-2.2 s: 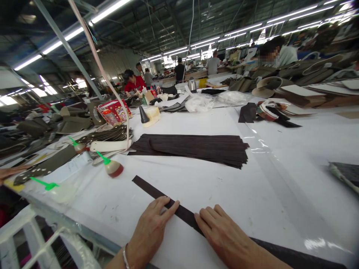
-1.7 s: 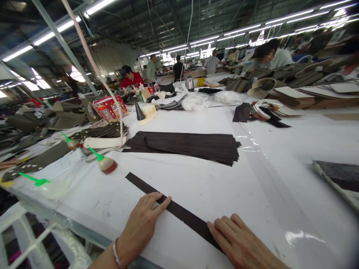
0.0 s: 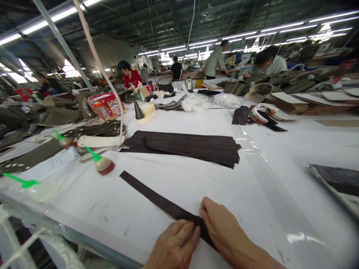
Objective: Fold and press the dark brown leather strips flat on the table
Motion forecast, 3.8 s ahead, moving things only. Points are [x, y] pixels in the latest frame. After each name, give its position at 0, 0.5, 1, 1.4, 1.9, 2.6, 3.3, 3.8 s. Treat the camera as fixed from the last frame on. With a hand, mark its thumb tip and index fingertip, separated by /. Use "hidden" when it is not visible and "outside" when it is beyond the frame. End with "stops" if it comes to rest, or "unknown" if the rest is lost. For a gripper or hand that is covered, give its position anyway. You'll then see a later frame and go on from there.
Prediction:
left hand: [189, 238]/[200, 228] [182, 216]/[194, 212] [183, 219]/[198, 213] [183, 221]/[198, 214] [179, 225]/[202, 218] [190, 226]/[211, 222] [210, 251]/[236, 244] [219, 257]/[246, 252]
right hand: [206, 210]/[204, 216] [203, 222]/[194, 216] [211, 231]/[203, 232] [212, 232]/[201, 225] [226, 243]/[209, 230] [249, 260]/[228, 244] outside/[245, 261] outside

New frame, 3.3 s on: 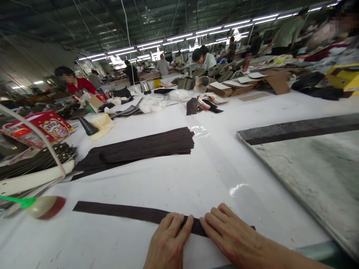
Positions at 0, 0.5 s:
left hand: [175, 234]/[193, 216] [186, 235]/[201, 219]
right hand: [215, 230]/[202, 225] [234, 240]/[215, 229]

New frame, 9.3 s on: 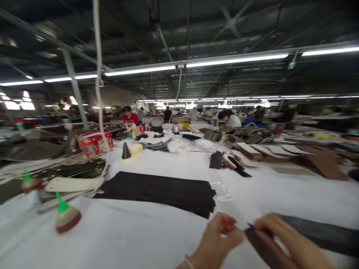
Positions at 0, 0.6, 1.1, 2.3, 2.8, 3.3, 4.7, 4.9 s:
dark brown leather strip: [314, 243] outside outside outside outside outside outside outside
left hand: [232, 228]/[224, 216] [139, 260]/[139, 244] [125, 254]/[124, 248] [94, 234]/[92, 235] [96, 244]/[99, 238] [96, 261]/[97, 258] outside outside
right hand: [247, 225]/[244, 225] [155, 257]/[152, 229] outside/[119, 251] outside unknown

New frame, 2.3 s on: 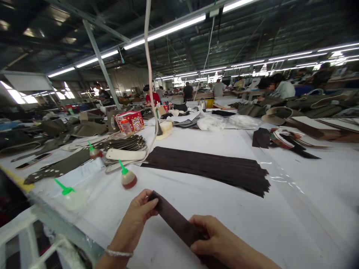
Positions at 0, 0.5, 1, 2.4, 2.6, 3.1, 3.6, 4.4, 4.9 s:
dark brown leather strip: [216, 262] [234, 250] [204, 249] [199, 239] [200, 239] [199, 239] [199, 237] [211, 244] [218, 250]
left hand: [161, 197]/[157, 198] [160, 205]/[159, 200] [165, 217]/[162, 214] [148, 233]/[156, 220] [147, 232]/[155, 220] [147, 232]/[155, 220] [144, 232]/[154, 219] [149, 229]/[162, 216] [150, 231]/[166, 219]

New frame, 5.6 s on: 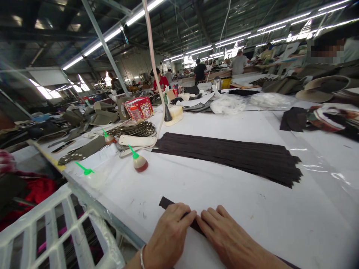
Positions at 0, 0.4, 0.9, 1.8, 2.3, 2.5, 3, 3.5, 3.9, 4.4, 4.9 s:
dark brown leather strip: [247, 245] [268, 259] outside outside outside outside outside outside outside outside outside
left hand: [183, 220]/[195, 211] [188, 231]/[203, 221] [185, 231]/[204, 222] [237, 264]/[260, 255] [233, 261]/[271, 261] [231, 259]/[263, 258] outside outside outside outside outside
right hand: [209, 230]/[199, 224] [224, 239]/[213, 234] [274, 266]/[253, 260] outside outside outside outside outside outside outside unknown

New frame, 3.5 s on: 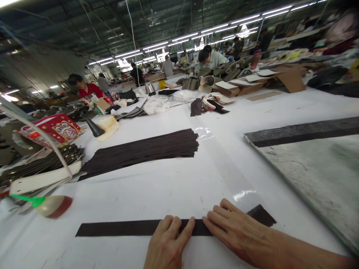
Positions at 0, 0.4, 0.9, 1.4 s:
left hand: [179, 234]/[194, 216] [188, 233]/[203, 219] [197, 229]/[213, 219] [216, 234]/[231, 222]
right hand: [218, 228]/[208, 227] [231, 229]/[224, 229] [245, 234]/[233, 228] [263, 236]/[248, 227]

